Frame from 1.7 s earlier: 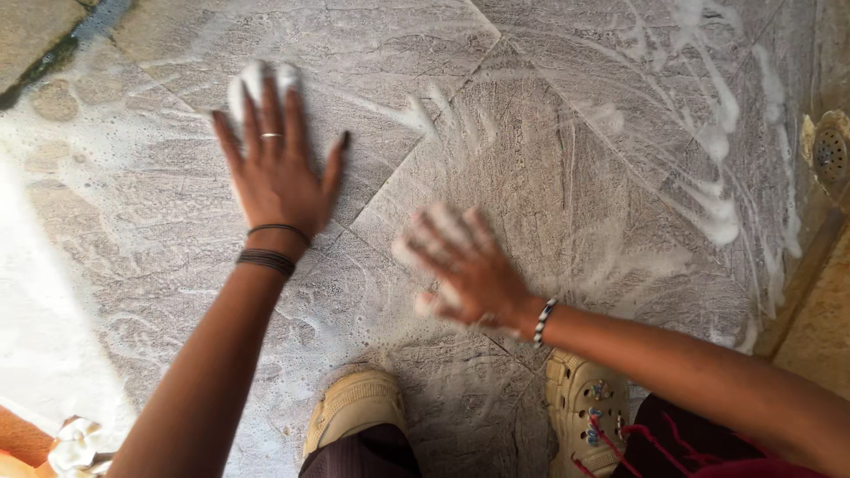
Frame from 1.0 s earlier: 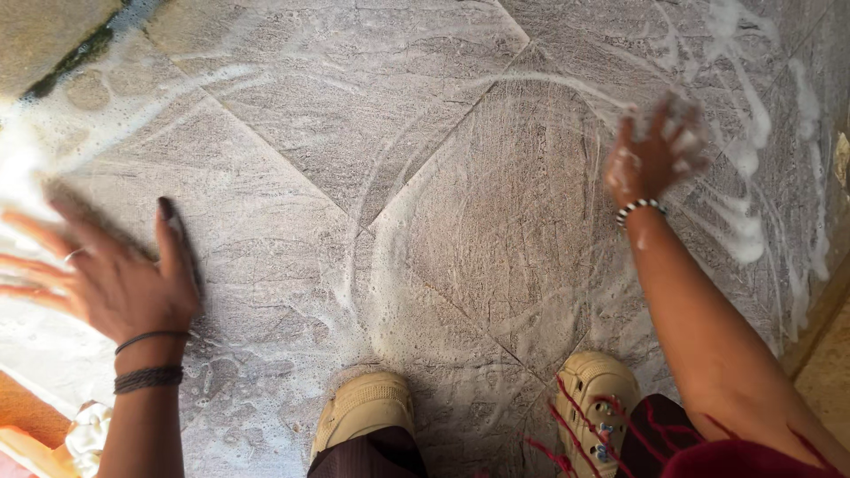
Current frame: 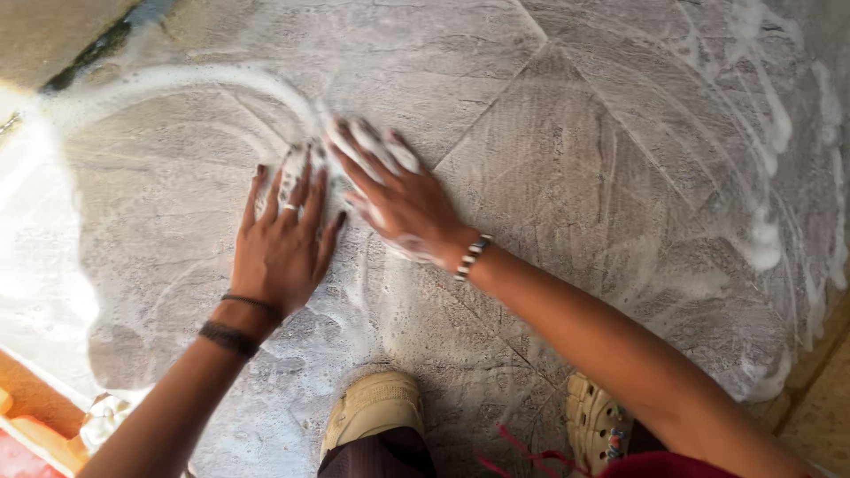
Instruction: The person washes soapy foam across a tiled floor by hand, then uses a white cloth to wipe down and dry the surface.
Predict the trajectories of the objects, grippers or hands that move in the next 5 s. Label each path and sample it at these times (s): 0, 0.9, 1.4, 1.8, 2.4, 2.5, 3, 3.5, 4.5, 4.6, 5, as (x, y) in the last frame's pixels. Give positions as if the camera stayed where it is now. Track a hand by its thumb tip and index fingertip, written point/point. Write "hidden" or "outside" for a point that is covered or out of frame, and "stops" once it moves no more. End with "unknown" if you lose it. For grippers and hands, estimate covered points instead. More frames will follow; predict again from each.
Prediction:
left hand: (335, 215)/(318, 161) (346, 247)/(329, 183) (357, 214)/(339, 153) (314, 247)/(326, 187) (396, 302)/(412, 250) (388, 303)/(412, 256) (325, 249)/(323, 194) (223, 244)/(183, 186) (329, 185)/(291, 125) (382, 224)/(368, 164) (332, 170)/(294, 102)
right hand: (353, 191)/(336, 139) (496, 194)/(502, 136) (377, 206)/(372, 149) (481, 184)/(478, 128) (528, 122)/(548, 70) (525, 126)/(557, 76) (382, 296)/(350, 268) (350, 270)/(318, 235) (489, 146)/(520, 96) (442, 207)/(444, 152) (622, 129)/(658, 88)

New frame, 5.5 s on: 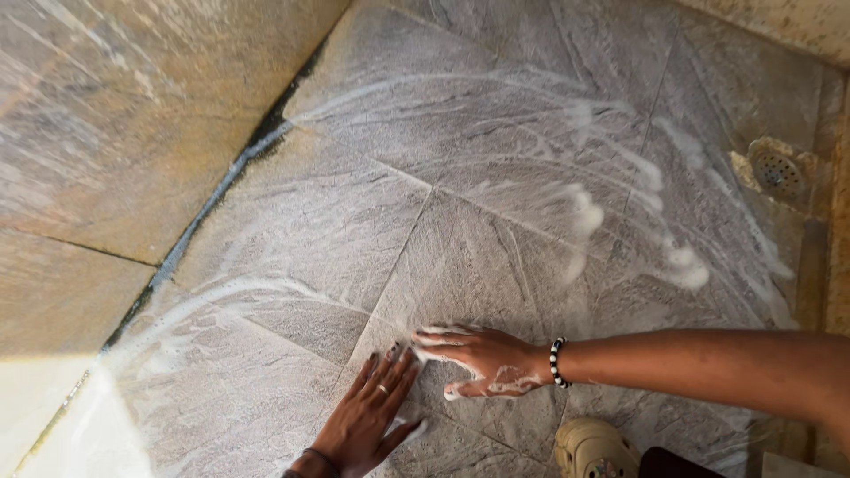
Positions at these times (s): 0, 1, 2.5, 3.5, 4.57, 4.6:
left hand: (417, 415)/(417, 359) (491, 289)/(441, 218) (372, 102)/(345, 74) (425, 251)/(411, 214) (452, 126)/(428, 41) (449, 136)/(426, 61)
right hand: (446, 394)/(418, 343) (512, 209)/(494, 199) (550, 35)/(578, 13) (478, 216)/(452, 182) (512, 111)/(486, 76) (508, 122)/(481, 88)

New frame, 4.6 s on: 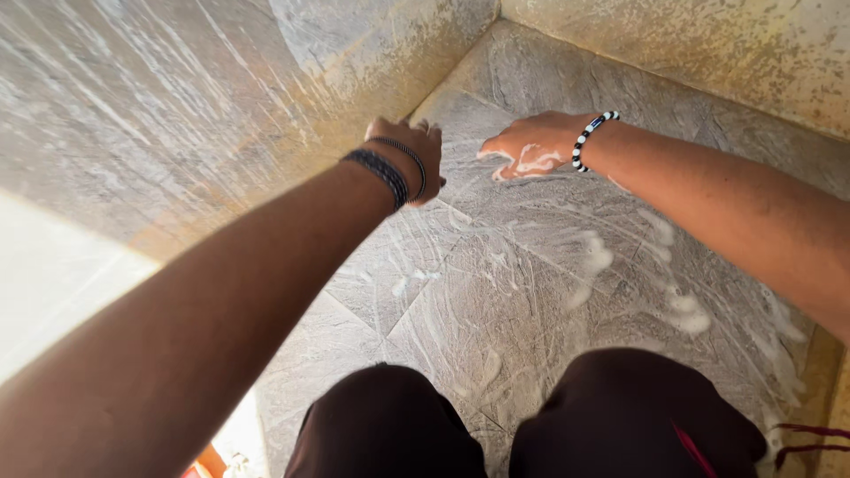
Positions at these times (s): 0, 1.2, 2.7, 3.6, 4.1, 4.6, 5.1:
left hand: (439, 186)/(431, 130) (424, 208)/(413, 181) (425, 228)/(422, 194) (456, 85)/(457, 76) (467, 117)/(460, 69) (421, 175)/(408, 144) (415, 273)/(401, 243)
right hand: (500, 183)/(487, 155) (481, 204)/(488, 171) (466, 251)/(459, 208) (472, 130)/(474, 93) (496, 108)/(488, 53) (467, 141)/(452, 108) (458, 266)/(463, 230)

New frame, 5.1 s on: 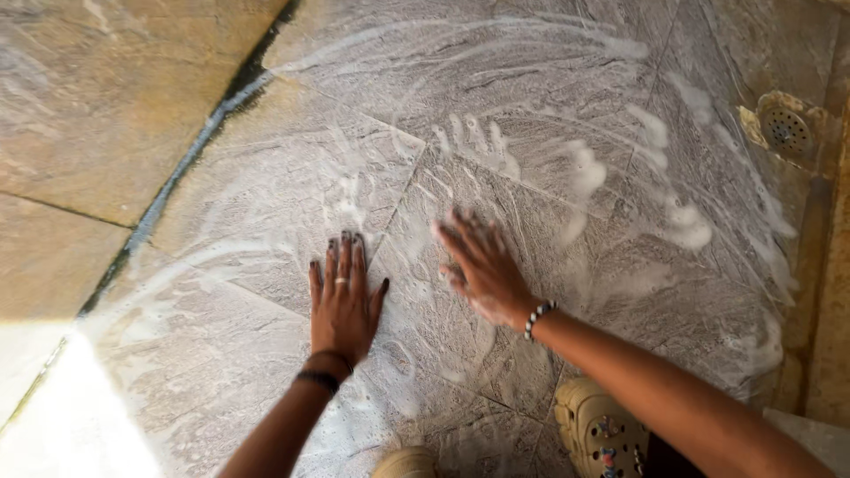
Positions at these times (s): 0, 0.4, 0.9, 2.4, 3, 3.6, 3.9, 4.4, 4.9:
left hand: (386, 280)/(356, 240) (377, 239)/(352, 203) (269, 300)/(236, 273) (297, 286)/(263, 248) (359, 308)/(327, 259) (359, 295)/(326, 245) (353, 298)/(296, 247) (339, 278)/(288, 244) (337, 280)/(290, 249)
right hand: (440, 263)/(441, 216) (408, 259)/(403, 208) (314, 318)/(295, 273) (575, 149)/(611, 118) (469, 211)/(478, 169) (615, 191)/(647, 166) (382, 245)/(387, 192) (516, 144)/(514, 113) (449, 242)/(473, 201)

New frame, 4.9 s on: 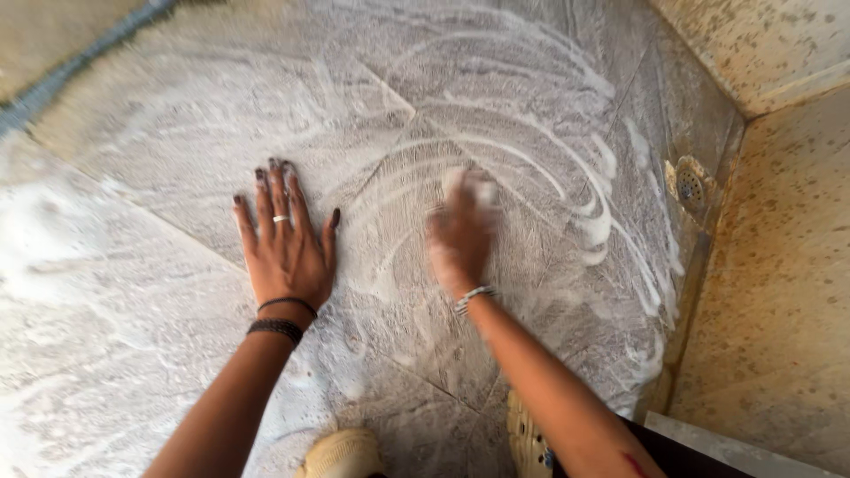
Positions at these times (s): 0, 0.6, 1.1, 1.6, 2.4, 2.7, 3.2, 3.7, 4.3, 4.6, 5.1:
left hand: (332, 214)/(286, 169) (318, 214)/(286, 168) (309, 198)/(295, 120) (318, 91)/outside outside outside outside outside (433, 25)/outside (429, 54)/(424, 27) (434, 37)/outside
right hand: (433, 208)/(464, 175) (331, 225)/(324, 170) (307, 145)/(311, 47) (296, 102)/outside outside outside outside (478, 20)/outside (437, 41)/(429, 11) (445, 30)/(456, 5) (499, 13)/(508, 2)

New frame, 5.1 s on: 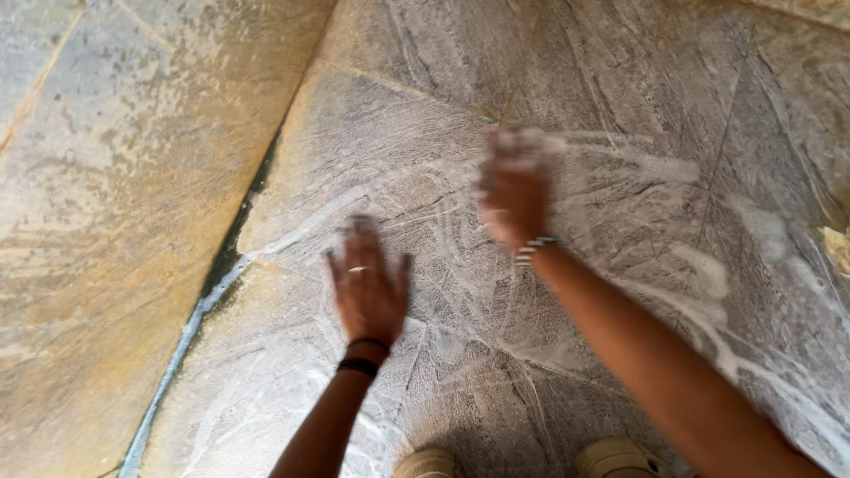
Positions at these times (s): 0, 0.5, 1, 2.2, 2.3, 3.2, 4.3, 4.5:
left hand: (409, 261)/(369, 223) (418, 363)/(410, 312) (371, 287)/(343, 257) (403, 326)/(383, 285) (356, 290)/(325, 257) (447, 367)/(421, 318) (403, 331)/(362, 284) (405, 336)/(363, 292)
right hand: (478, 164)/(486, 136) (511, 270)/(510, 234) (397, 239)/(396, 205) (392, 294)/(382, 252) (385, 253)/(367, 213) (445, 301)/(445, 261) (672, 161)/(689, 147) (694, 223)/(729, 199)

